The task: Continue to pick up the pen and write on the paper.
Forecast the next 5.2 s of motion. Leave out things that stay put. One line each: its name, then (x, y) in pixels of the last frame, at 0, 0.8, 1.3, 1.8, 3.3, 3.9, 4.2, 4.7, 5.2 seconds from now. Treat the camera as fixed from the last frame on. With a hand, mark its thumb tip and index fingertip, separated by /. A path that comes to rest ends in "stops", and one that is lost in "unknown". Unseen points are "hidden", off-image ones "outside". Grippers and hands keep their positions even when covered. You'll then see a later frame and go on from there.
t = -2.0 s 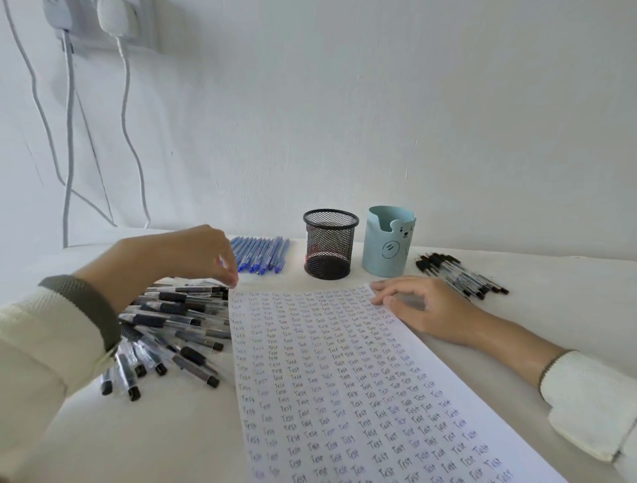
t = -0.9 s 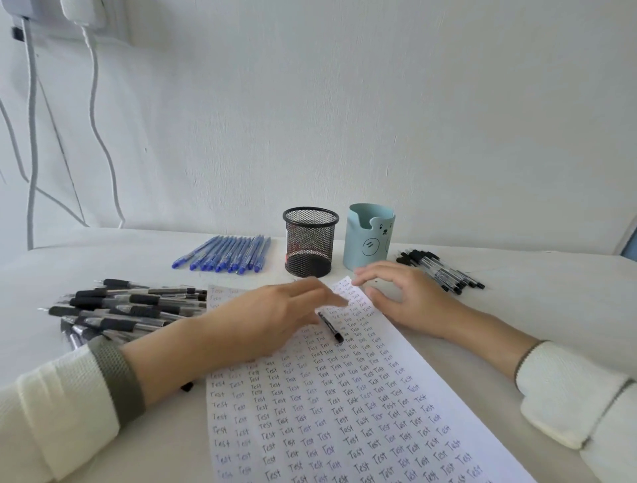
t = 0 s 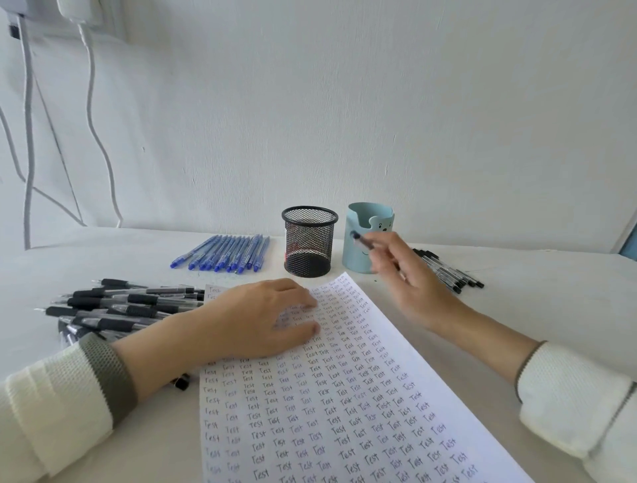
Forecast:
black gel pen: (378, 253) (411, 257) (402, 268) (398, 270) (400, 268) (430, 244) (442, 234) (431, 264) (434, 268)
left hand: (321, 328)/(323, 302) (334, 348)/(350, 311) (334, 347)/(353, 316) stops
right hand: (370, 252)/(353, 248) (393, 228)/(354, 256) (358, 290)/(380, 307) (354, 295)/(375, 309) (361, 296)/(378, 309) (431, 216)/(405, 231) (448, 219)/(427, 224) (421, 272)/(405, 265) (415, 262)/(405, 273)

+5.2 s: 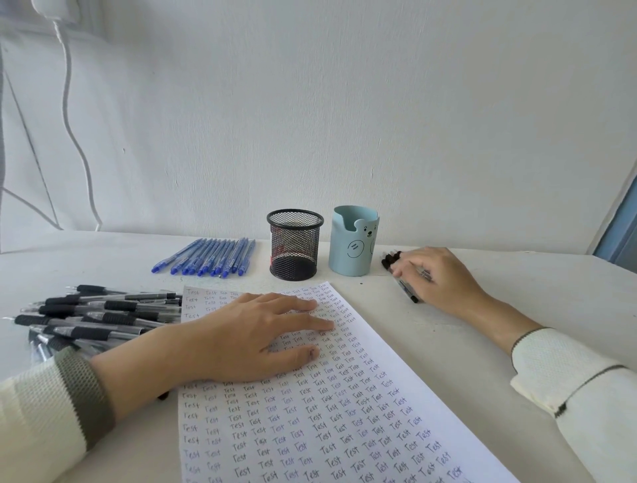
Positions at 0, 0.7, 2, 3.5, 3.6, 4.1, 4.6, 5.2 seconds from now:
black gel pen: hidden hidden (307, 325) (393, 256) (409, 243) (388, 279) (395, 281) (391, 275)
left hand: (318, 351)/(340, 320) (188, 280)/(190, 279) (304, 321)/(320, 323) (314, 356)/(328, 313) (313, 352)/(325, 311) (314, 348)/(324, 308) (312, 349)/(328, 313) (312, 348)/(329, 316)
right hand: (399, 265)/(390, 276) (339, 319)/(338, 310) (347, 312)/(331, 305) (376, 231)/(365, 245) (371, 218)/(357, 230) (344, 281)/(339, 286) (332, 289)/(352, 304) (348, 299)/(371, 310)

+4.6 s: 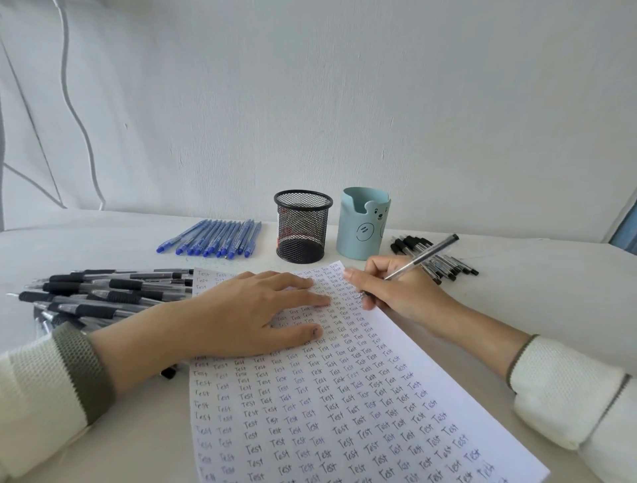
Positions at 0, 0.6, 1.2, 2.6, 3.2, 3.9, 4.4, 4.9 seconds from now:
sheet of paper with handwriting: (315, 362) (315, 362) (315, 362) (315, 362) (319, 364) (324, 374) stops
black gel pen: (408, 265) (404, 259) (401, 259) (402, 254) (408, 244) (423, 249) (439, 241) (456, 231)
right hand: (342, 272)/(362, 288) (358, 283)/(382, 295) (356, 288)/(379, 298) (363, 289)/(390, 296) (410, 222)/(384, 228) (421, 227)/(404, 220) (437, 219)/(413, 214) (449, 237)/(453, 232)

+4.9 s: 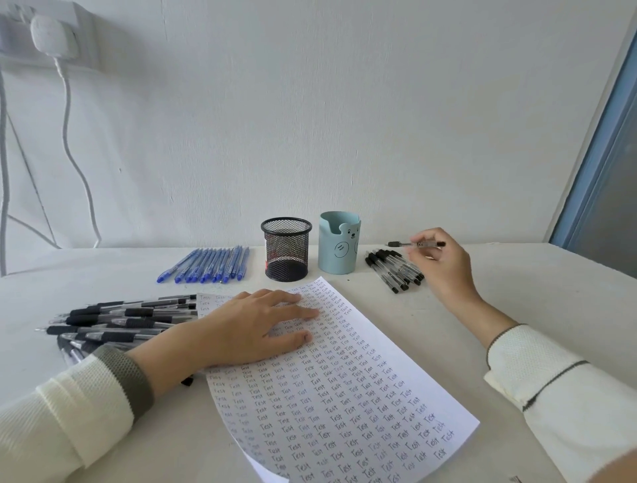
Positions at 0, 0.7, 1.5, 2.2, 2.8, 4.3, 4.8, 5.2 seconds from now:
black gel pen: hidden hidden hidden (325, 318) (378, 256) (376, 273) stops
left hand: (309, 336)/(322, 312) (301, 309)/(309, 287) (205, 254)/(212, 255) (293, 315)/(291, 299) (331, 368)/(337, 318) (322, 362)/(335, 323) stops
right hand: (410, 249)/(412, 245) (341, 304)/(329, 290) (340, 322)/(326, 306) (339, 312)/(306, 316) (356, 259)/(358, 262) (339, 297)/(359, 309) stops

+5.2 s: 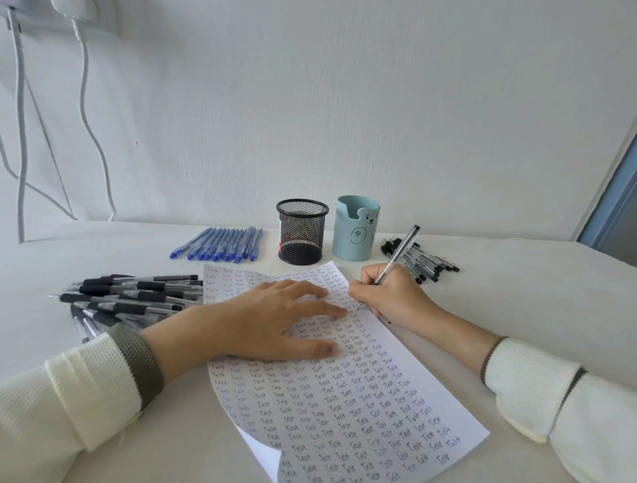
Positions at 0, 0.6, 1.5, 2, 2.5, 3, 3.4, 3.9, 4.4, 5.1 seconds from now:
black gel pen: (392, 262) (393, 260) (398, 261) (427, 246) (419, 231) (425, 246) (417, 258) hidden hidden hidden
black gel pen: hidden hidden hidden hidden hidden hidden hidden hidden (158, 270) (335, 313)
left hand: (336, 349)/(349, 310) (336, 349)/(351, 310) (335, 350)/(350, 309) (336, 350)/(351, 308) (338, 350)/(351, 309) (337, 349)/(351, 309) (337, 351)/(352, 310) (264, 251)/(275, 243) (192, 268)/(187, 271) (325, 314)/(334, 297)
right hand: (352, 285)/(370, 298) (354, 286)/(376, 299) (360, 279)/(373, 295) (421, 225)/(402, 227) (413, 228)/(409, 232) (421, 252)/(415, 247) (414, 259)/(414, 246) (355, 284)/(343, 280) (351, 301)/(340, 294) (365, 290)/(337, 277)

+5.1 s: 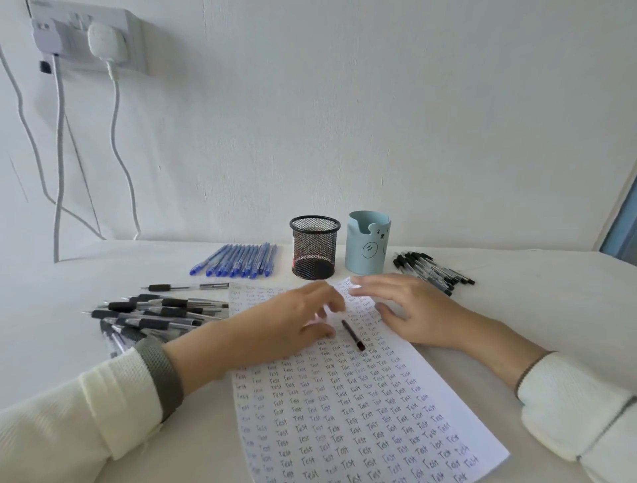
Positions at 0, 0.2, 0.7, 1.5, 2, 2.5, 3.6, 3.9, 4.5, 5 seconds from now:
black gel pen: (347, 328) (348, 321) (396, 265) (416, 291) (403, 281) (404, 279) (407, 276) (426, 263) (443, 233) (437, 263)
left hand: (338, 328)/(346, 311) (322, 316)/(316, 293) (345, 342)/(363, 311) (348, 358)/(360, 319) (348, 358)/(361, 323) stops
right hand: (377, 304)/(350, 292) (363, 322)/(332, 322) (382, 264)/(384, 279) (352, 298)/(375, 312) (360, 302)/(380, 318) (364, 306)/(385, 319) (372, 306)/(389, 316) (381, 260)/(391, 286) (438, 227)/(427, 226) (431, 263)/(434, 262)

